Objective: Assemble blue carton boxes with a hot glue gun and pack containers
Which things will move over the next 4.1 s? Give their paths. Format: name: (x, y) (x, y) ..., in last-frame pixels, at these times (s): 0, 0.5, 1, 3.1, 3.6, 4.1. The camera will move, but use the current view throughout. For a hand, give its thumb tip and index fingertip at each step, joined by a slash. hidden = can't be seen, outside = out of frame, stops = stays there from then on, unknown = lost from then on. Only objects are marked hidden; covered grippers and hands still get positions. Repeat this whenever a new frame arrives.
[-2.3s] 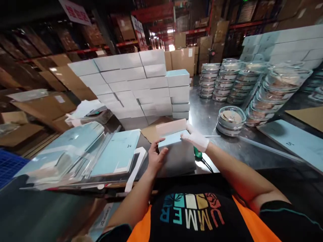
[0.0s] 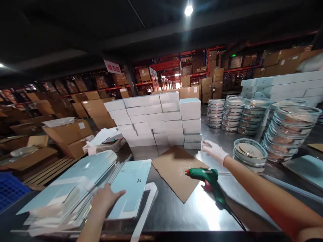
light blue carton box: (129, 188) (141, 173) (184, 194) (189, 201) (193, 199) (202, 206)
green hot glue gun: (206, 177) (206, 177) (206, 177) (212, 191) (213, 157) (221, 192)
left hand: (123, 187)/(108, 185) (126, 184)/(128, 180) (176, 190)/(150, 165) (187, 193)/(175, 178) (181, 187)/(171, 173) (185, 186)/(177, 172)
right hand: (200, 144)/(200, 141) (187, 177)/(181, 163) unknown

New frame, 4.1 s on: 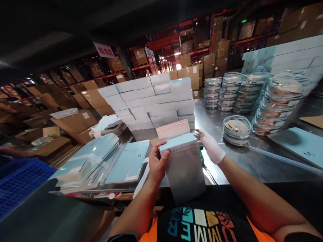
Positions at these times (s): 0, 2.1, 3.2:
light blue carton box: (183, 165) (206, 126) (184, 154)
clear oval containers with wooden contents: (237, 128) (233, 121) (204, 148)
left hand: (168, 150)/(165, 143) (197, 143)/(198, 140) (181, 172)/(172, 157)
right hand: (195, 134)/(193, 134) (231, 125)/(228, 124) (210, 137)/(208, 138)

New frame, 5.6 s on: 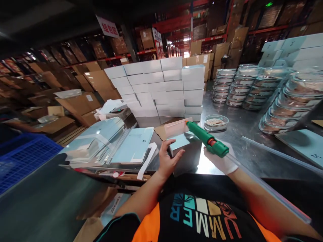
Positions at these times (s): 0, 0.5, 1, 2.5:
light blue carton box: (181, 149) (180, 147) (180, 146) (191, 154)
left hand: (182, 149)/(175, 141) (179, 148)/(171, 141) (168, 141)/(165, 137) (184, 163)/(193, 155)

